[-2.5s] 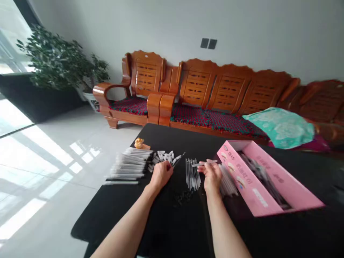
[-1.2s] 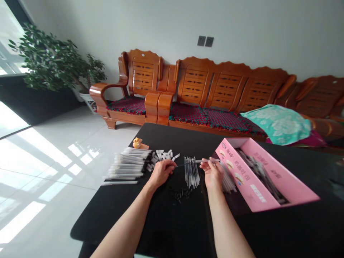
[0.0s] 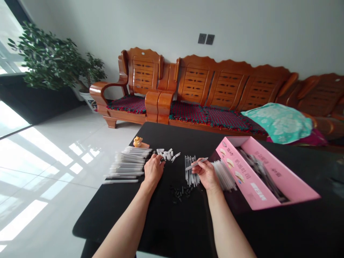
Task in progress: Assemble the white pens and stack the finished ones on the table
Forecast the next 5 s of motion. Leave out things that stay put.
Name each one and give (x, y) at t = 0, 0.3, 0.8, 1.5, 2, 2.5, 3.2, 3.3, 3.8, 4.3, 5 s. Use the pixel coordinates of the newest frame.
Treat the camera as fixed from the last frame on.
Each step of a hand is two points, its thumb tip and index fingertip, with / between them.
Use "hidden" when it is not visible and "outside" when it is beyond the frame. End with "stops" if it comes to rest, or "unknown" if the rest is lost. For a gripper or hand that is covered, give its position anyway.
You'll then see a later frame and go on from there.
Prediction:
left hand: (164, 162)/(163, 160) (166, 165)/(165, 162) (172, 165)/(173, 162) (179, 164)/(180, 164) (179, 165)/(180, 161) (175, 163)/(173, 162) (175, 184)/(178, 182) (174, 188)/(178, 185) (173, 179)/(175, 179) (176, 166)/(175, 165) (178, 166)/(176, 165)

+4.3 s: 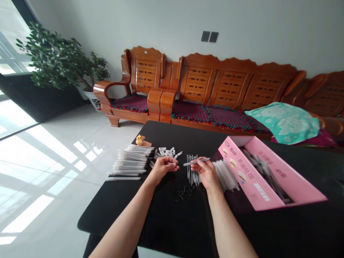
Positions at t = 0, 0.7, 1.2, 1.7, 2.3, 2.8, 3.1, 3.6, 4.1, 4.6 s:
left hand: (178, 164)/(177, 163) (179, 165)/(178, 164) (176, 159)/(178, 161) (177, 163)/(175, 162) (180, 164)/(177, 164) (180, 164)/(177, 165) (181, 164)/(178, 165) (182, 164)/(179, 169) stops

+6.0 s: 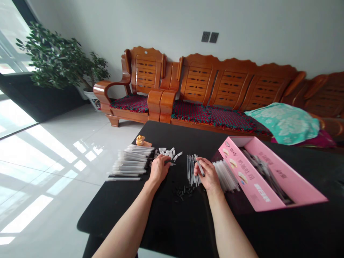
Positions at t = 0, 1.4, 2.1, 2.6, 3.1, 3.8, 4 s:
white pen barrel: (199, 166) (194, 164) (194, 163) (192, 162) (144, 150) hidden hidden
white pen cap: (171, 163) (181, 166) (184, 168) (180, 163) hidden hidden hidden
left hand: (170, 163)/(172, 160) (182, 167)/(183, 167) (184, 168)/(183, 173) (180, 163)/(182, 163) (130, 146)/(133, 146) (126, 149)/(125, 145) (137, 150)/(130, 144)
right hand: (201, 161)/(198, 159) (195, 164)/(194, 163) (194, 160)/(194, 164) (194, 160)/(192, 162) (201, 159)/(198, 158) stops

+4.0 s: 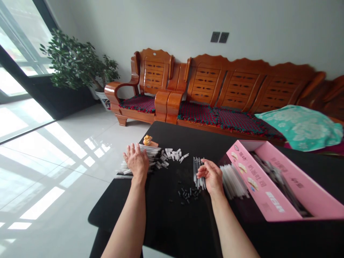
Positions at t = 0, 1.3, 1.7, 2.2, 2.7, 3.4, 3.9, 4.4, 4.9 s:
pile of assembled white pens: (142, 159) (140, 161) (134, 163) (135, 161) (139, 158) (139, 160) (137, 161) stops
left hand: (144, 150)/(138, 144) (134, 151)/(133, 144) (125, 149)/(128, 145) (120, 155)/(126, 152) (125, 153)/(128, 150) (113, 154)/(123, 151) (120, 158)/(126, 154) (123, 159)/(127, 155) (137, 158)/(133, 149)
right hand: (206, 162)/(203, 161) (202, 161)/(199, 161) (157, 176)/(160, 166) (146, 178)/(151, 166) (155, 169)/(159, 160) (131, 202)/(127, 186) (139, 181)/(134, 176) (144, 180)/(155, 164) (172, 187)/(175, 172)

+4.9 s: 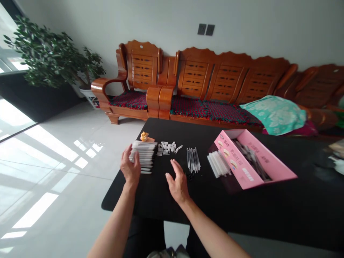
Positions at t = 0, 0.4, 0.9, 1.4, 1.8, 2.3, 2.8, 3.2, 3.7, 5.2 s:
white pen barrel: hidden hidden (208, 165) (203, 164) (197, 168) (202, 160) (197, 161) (204, 163) (208, 150) (203, 160)
left hand: (137, 153)/(133, 145) (181, 168)/(184, 166) (179, 167)/(182, 166) (192, 166)/(190, 161) (178, 163)/(178, 165) (171, 162)/(171, 163) (173, 165)/(172, 167) (174, 165)/(173, 168) (176, 168)/(175, 170) (172, 160)/(172, 161)
right hand: (170, 174)/(171, 161) (213, 171)/(213, 170) (214, 172)/(214, 174) (203, 168)/(203, 171) (204, 170)/(205, 170) (211, 158)/(211, 160) (205, 163)/(206, 164) (204, 165)/(205, 164) (204, 151)/(206, 151) (199, 160)/(199, 160)

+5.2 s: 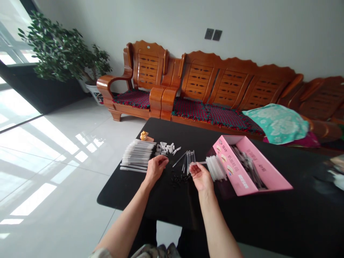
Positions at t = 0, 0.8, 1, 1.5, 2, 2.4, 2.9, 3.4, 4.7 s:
white pen barrel: (200, 163) (194, 162) (192, 161) (192, 162) (193, 163) (193, 164) (192, 164) (191, 164) (188, 164)
left hand: (169, 161)/(169, 162) (178, 167)/(177, 167) (178, 166)/(177, 167) (179, 165)/(177, 167) (180, 166)/(178, 166) (179, 164)/(178, 169) (177, 163)/(177, 168) (177, 164)/(176, 172) (178, 167)/(174, 174)
right hand: (195, 163)/(196, 163) (190, 163)/(191, 163) (188, 162)/(189, 163) (188, 163)/(189, 163) (187, 164)/(189, 164) (187, 163)/(188, 165) (186, 163)/(188, 165) (185, 163)/(187, 165) (183, 164)/(185, 166)

